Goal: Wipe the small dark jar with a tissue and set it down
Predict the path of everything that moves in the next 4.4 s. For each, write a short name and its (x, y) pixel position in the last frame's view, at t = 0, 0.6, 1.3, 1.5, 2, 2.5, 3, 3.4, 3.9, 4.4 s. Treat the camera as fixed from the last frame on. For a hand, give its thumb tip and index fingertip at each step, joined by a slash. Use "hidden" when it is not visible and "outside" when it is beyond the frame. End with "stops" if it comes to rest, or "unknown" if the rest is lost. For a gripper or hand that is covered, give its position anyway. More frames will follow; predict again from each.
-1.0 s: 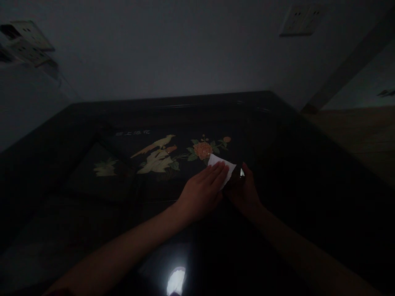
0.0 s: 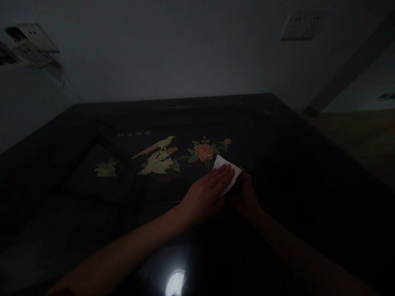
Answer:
small dark glass jar: (237, 183) (236, 176) (237, 182) (238, 184) (236, 178) (234, 175) (234, 176) (236, 178) (233, 180) (232, 180)
white tissue: (227, 172) (223, 173) (227, 175) (224, 170) (221, 173) (224, 182) (221, 180) (225, 179) (223, 169) (223, 168)
left hand: (219, 194)/(236, 175) (221, 188)/(229, 174) (226, 200)/(243, 182) (224, 194)/(238, 176) (216, 190)/(228, 174) (221, 189)/(230, 182) (217, 188)/(228, 181) (217, 189)/(230, 178) (224, 191)/(225, 177) (214, 186)/(224, 177)

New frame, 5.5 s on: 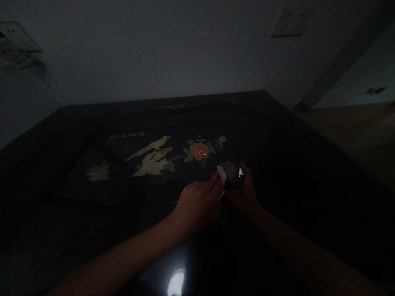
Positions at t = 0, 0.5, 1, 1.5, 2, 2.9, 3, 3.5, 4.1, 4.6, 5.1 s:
white tissue: (222, 177) (213, 170) (219, 172) (218, 172) (221, 173) (226, 182) (231, 183) (227, 183) (223, 172) (234, 182) (219, 166)
left hand: (213, 199)/(224, 179) (207, 190)/(217, 175) (211, 192)/(222, 175) (209, 192)/(220, 175) (212, 193)/(222, 176) (220, 201)/(229, 186) (222, 204)/(232, 187) (220, 203)/(228, 186) (219, 192)/(227, 175) (225, 204)/(236, 187) (215, 186)/(223, 171)
right hand: (238, 162)/(227, 165) (235, 163)/(225, 167) (237, 161)/(226, 163) (238, 162)/(228, 163) (238, 163)/(227, 165) (240, 162)/(228, 165) (240, 162)/(227, 166) (240, 162)/(228, 165) (232, 169)/(224, 167) (237, 164)/(225, 169) (229, 170)/(221, 168)

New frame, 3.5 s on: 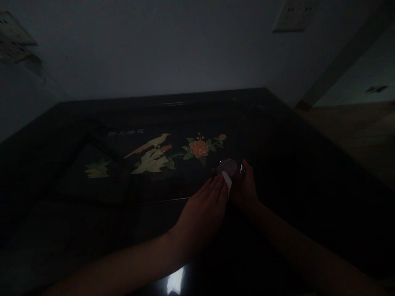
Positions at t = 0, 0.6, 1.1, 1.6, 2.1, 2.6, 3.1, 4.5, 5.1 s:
small dark glass jar: (230, 169) (229, 176) (226, 170) (228, 176) (225, 167) (237, 152) (223, 143) (220, 145) (223, 146)
white tissue: (227, 181) (223, 170) (233, 180) (219, 164) (236, 177) (228, 192) (216, 189) (213, 184) (213, 181)
left hand: (220, 201)/(228, 183) (218, 190)/(227, 172) (225, 202)/(236, 185) (214, 184)/(223, 169) (221, 198)/(240, 180) (222, 177)/(228, 183) (211, 177)/(217, 171) (209, 173)/(211, 164) (206, 168)/(203, 160)
right hand: (240, 160)/(228, 163) (232, 167)/(224, 165) (237, 161)/(225, 167) (229, 167)/(221, 166) (237, 161)/(225, 166) (245, 141)/(244, 134) (216, 147)/(225, 129) (214, 150)/(220, 133) (222, 174)/(224, 159)

